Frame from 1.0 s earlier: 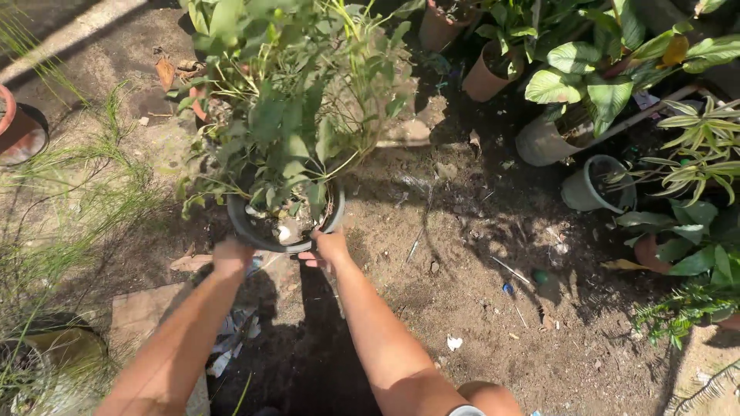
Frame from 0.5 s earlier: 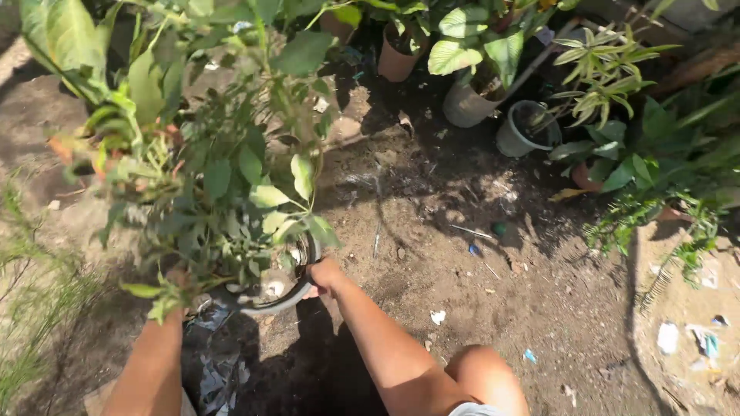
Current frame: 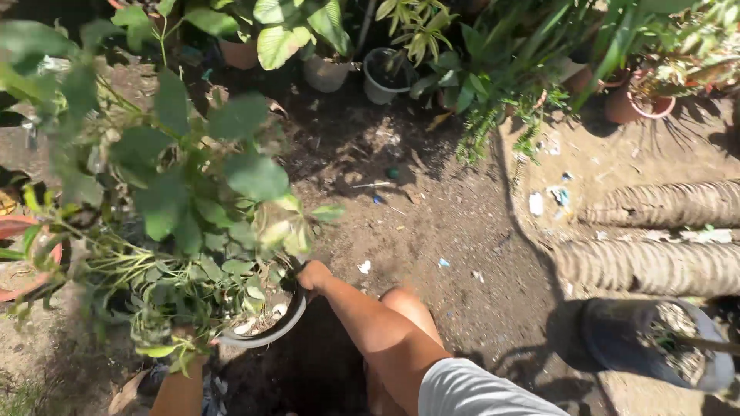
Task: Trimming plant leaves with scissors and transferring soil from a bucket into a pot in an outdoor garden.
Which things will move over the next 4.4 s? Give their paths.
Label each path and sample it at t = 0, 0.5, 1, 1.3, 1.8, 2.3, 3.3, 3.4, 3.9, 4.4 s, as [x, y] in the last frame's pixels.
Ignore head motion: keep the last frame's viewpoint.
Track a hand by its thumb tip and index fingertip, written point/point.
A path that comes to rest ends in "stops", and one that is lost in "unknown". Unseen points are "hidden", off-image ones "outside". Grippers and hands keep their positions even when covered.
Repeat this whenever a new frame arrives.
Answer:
leafy plant in a gray pot: [240, 289] [303, 285] [476, 307] [551, 314] [558, 283] [547, 284] [592, 286] stops
left hand: [241, 255]/[243, 256] [317, 279]/[315, 288] [403, 312]/[396, 323] [463, 327]/[457, 331] [504, 298]/[498, 293] [514, 286]/[511, 277] [594, 378]/[571, 349] [596, 383]/[571, 349] [702, 405]/[648, 332] outside
right hand: [304, 284]/[305, 284] [376, 281]/[379, 284] [507, 368]/[506, 357] [587, 386]/[579, 373] [569, 333]/[564, 327] [563, 318]/[561, 315] [647, 390]/[628, 382] [694, 400]/[667, 386] outside outside/[698, 345]

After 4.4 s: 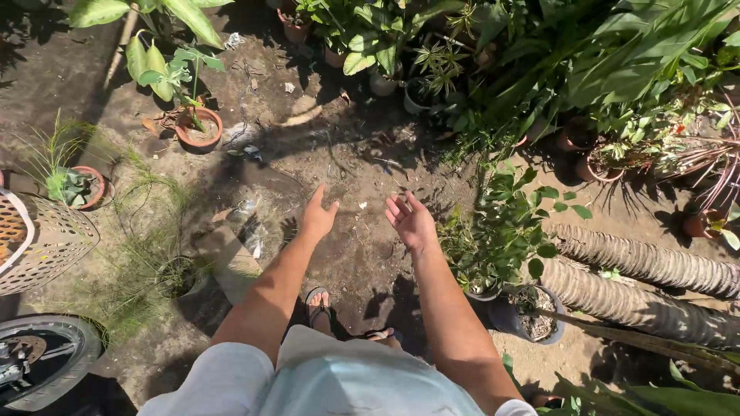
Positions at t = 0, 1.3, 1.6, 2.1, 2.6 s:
left hand: [337, 203]/[321, 180] [302, 61]/[288, 57] [258, 40]/[240, 39] outside/[160, 0] [149, 16]/[152, 24]
right hand: [412, 195]/[404, 189] [377, 41]/[369, 43] outside outside outside

